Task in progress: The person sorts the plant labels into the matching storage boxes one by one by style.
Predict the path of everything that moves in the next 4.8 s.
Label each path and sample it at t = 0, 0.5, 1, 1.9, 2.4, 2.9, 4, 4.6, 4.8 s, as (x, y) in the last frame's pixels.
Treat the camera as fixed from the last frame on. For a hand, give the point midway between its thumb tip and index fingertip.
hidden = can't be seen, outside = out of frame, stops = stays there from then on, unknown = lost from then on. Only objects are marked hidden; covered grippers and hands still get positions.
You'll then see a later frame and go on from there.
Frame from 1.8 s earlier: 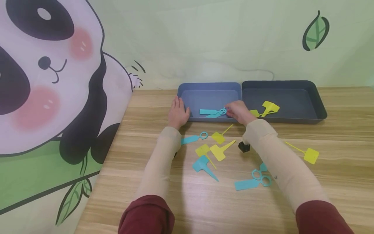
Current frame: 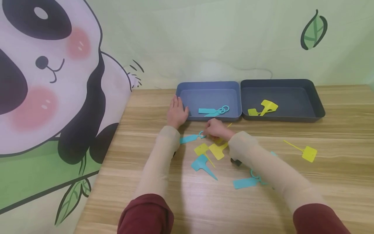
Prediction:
turquoise ring plant label: (192, 138) (193, 138) (193, 138) (192, 137) (192, 138) (192, 139) (206, 141) stops
yellow thin-stemmed plant label: (218, 140) hidden hidden hidden hidden hidden (236, 139) stops
right hand: (202, 132) (204, 133) (203, 135) (201, 137) (200, 137) (201, 137) (217, 136) stops

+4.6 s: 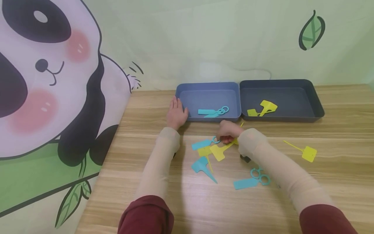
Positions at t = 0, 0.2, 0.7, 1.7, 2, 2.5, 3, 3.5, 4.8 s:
turquoise ring plant label: (205, 144) (205, 144) (204, 142) (209, 107) (209, 107) (210, 102) (211, 108) (210, 111) (209, 111)
right hand: (216, 137) (214, 138) (211, 135) (217, 114) (217, 110) (217, 105) stops

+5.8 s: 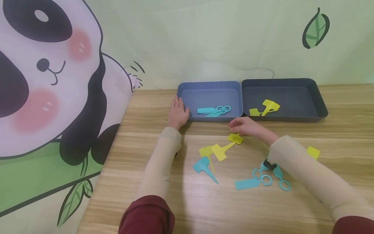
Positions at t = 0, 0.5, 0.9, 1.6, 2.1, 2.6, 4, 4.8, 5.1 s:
turquoise ring plant label: (264, 166) (264, 166) (264, 166) (264, 166) (267, 163) (267, 164) (260, 158) (254, 148) (248, 136)
right hand: (224, 127) (235, 138) (243, 147) (261, 155) (265, 153) (264, 152) (264, 151) (256, 140) (251, 130)

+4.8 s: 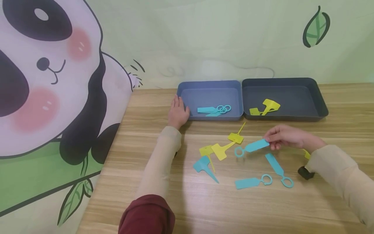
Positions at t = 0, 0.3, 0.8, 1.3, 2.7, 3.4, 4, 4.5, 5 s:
turquoise ring plant label: (254, 147) (248, 135) (236, 118) (228, 108) (217, 108) (214, 110) stops
right hand: (257, 140) (252, 130) (243, 116) (234, 108) (222, 107) (222, 109) (222, 110) (224, 106) (236, 114)

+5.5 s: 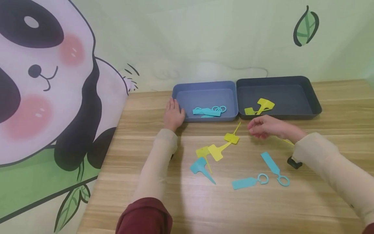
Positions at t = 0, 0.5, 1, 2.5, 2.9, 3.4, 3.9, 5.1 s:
right hand: (242, 129) (248, 149) (255, 163) (253, 171) (252, 170) (253, 176) (254, 174) (254, 172)

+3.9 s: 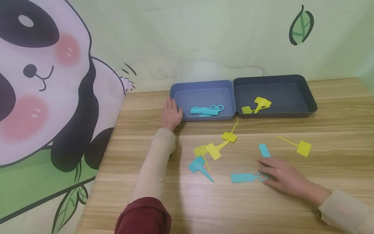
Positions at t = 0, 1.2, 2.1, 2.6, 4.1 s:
turquoise ring plant label: (248, 177) (249, 176) (238, 151) (226, 130) (210, 109)
right hand: (252, 172) (252, 170) (243, 146) (232, 127) (216, 109)

